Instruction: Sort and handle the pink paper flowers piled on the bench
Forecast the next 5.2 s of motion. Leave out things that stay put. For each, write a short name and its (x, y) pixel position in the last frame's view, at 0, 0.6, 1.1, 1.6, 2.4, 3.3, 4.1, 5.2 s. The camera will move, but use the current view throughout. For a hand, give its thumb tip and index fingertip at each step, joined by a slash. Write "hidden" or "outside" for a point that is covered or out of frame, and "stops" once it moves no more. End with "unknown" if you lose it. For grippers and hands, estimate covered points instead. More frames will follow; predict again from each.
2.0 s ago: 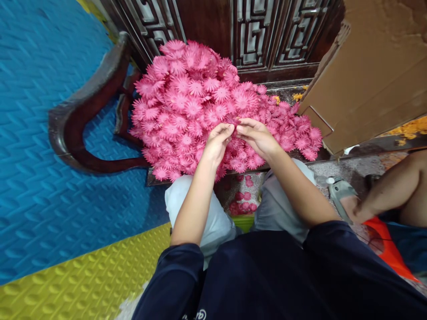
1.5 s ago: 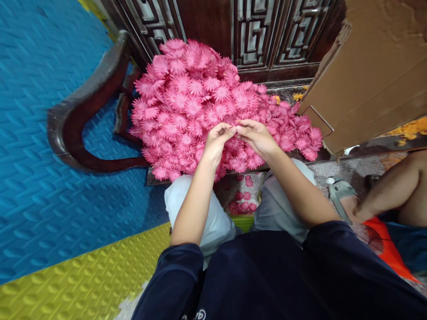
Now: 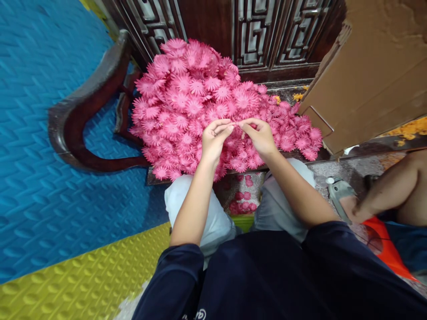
stack of pink paper flowers: (238, 127) (239, 126) (248, 129) (240, 130) (263, 129) (254, 134) hidden (245, 128)
left hand: (236, 127)/(230, 122) (234, 125)/(226, 122) (225, 121)/(216, 118) (240, 127)/(231, 124) (209, 112)/(204, 115) (243, 132)/(241, 128) (232, 121)/(228, 126) (243, 124)/(239, 126)
right hand: (238, 122)/(239, 128) (244, 117)/(244, 124) (247, 118)/(249, 123) (238, 123)/(239, 130) (266, 106)/(267, 120) (250, 116)/(253, 126) unknown

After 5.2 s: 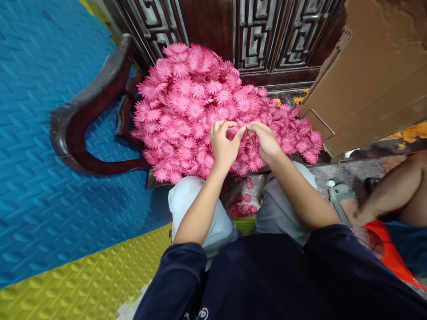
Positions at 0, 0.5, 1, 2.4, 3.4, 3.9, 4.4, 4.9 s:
stack of pink paper flowers: (247, 132) (246, 131) (263, 134) (253, 135) (241, 132) (243, 131) (241, 132) (251, 129)
left hand: (245, 128)/(241, 130) (243, 130)/(242, 132) (208, 116)/(208, 116) (249, 135)/(245, 132) (228, 125)/(221, 123) (241, 130)/(240, 130) (235, 131)/(236, 133) (200, 116)/(190, 108)
right hand: (248, 125)/(248, 130) (245, 128)/(247, 128) (254, 117)/(259, 123) (254, 116)/(251, 123) (237, 127)/(241, 137) (242, 126)/(243, 134) (239, 128)/(242, 135) (248, 121)/(251, 129)

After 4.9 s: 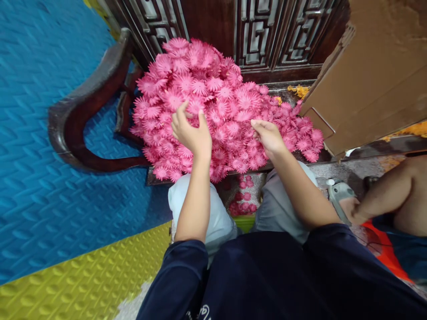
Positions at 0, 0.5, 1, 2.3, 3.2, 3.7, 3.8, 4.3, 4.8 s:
stack of pink paper flowers: (252, 127) (244, 129) (245, 129) (249, 128) (244, 129) (251, 127) (247, 126) (244, 129) (251, 125)
left hand: (200, 113)/(190, 104) (241, 129)/(240, 132) (243, 129)/(241, 132) (214, 115)/(206, 109) (240, 127)/(239, 132) (218, 115)/(213, 113) (237, 123)/(236, 125) (242, 128)/(242, 129) (236, 126)/(238, 126)
right hand: (249, 119)/(252, 126) (242, 127)/(244, 131) (243, 127)/(244, 131) (247, 121)/(248, 129) (243, 124)/(245, 133) (250, 120)/(250, 126) (246, 123)/(247, 129) (243, 127)/(247, 132) (252, 118)/(256, 127)

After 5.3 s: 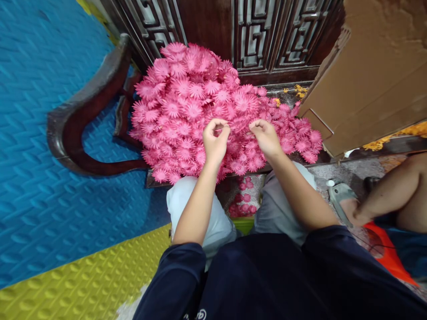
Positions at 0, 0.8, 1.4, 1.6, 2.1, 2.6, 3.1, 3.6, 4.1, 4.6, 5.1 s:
left hand: (226, 127)/(227, 126) (243, 127)/(241, 130) (243, 126)/(236, 132) (247, 130)/(239, 132) (204, 112)/(200, 121) (245, 131)/(241, 129) (215, 116)/(214, 117) (234, 136)/(232, 129) (246, 130)/(242, 129) (237, 130)/(238, 132) (235, 126)/(238, 126)
right hand: (249, 126)/(251, 128) (242, 124)/(245, 128) (239, 123)/(242, 131) (241, 122)/(246, 130) (252, 119)/(253, 123) (243, 122)/(247, 128) (252, 117)/(245, 125) (261, 120)/(256, 115) (244, 127)/(238, 122) (237, 131)/(231, 126) (242, 126)/(241, 118)

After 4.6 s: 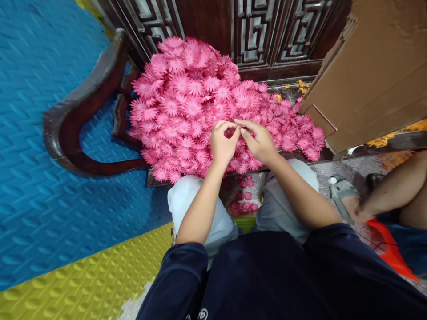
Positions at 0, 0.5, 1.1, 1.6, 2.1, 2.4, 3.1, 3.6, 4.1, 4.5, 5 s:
stack of pink paper flowers: (238, 127) (240, 124) (246, 123) (242, 125) (240, 127) (246, 126) (246, 130) (245, 129) (243, 130) (241, 129) (250, 119)
left hand: (238, 128)/(239, 130) (236, 124)/(239, 124) (241, 125)/(239, 126) (244, 125)/(241, 128) (242, 126)/(240, 126) (242, 125)/(238, 128) (245, 129)/(243, 131) (240, 128)/(242, 130) (238, 131)/(240, 132) (240, 124)/(238, 128) (207, 110)/(208, 117)
right hand: (238, 129)/(232, 123) (243, 123)/(242, 115) (246, 121)/(250, 117) (243, 122)/(245, 121) (242, 126)/(243, 125) (249, 119)/(249, 122) (244, 124)/(245, 125) (245, 123)/(247, 125) (243, 123)/(246, 126) (241, 124)/(243, 126) (254, 120)/(255, 121)

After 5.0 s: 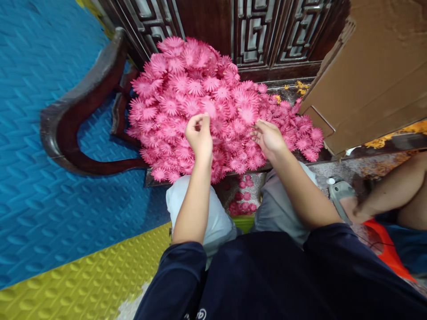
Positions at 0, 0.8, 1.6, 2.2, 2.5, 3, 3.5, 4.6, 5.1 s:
stack of pink paper flowers: (250, 119) (244, 129) (243, 126) (242, 125) (242, 130) (242, 129) (247, 126) (245, 128) (241, 129)
left hand: (206, 110)/(207, 117) (243, 130)/(241, 131) (230, 124)/(232, 126) (230, 119)/(227, 122) (240, 129)/(239, 130) (235, 123)/(234, 130) (206, 117)/(198, 113) (245, 127)/(240, 128) (239, 125)/(237, 127)
right hand: (253, 121)/(254, 122) (241, 126)/(242, 127) (246, 122)/(246, 123) (245, 123)/(245, 124) (241, 127)/(241, 127) (241, 123)/(243, 128) (251, 119)/(251, 123) (243, 125)/(242, 128) (242, 124)/(242, 128)

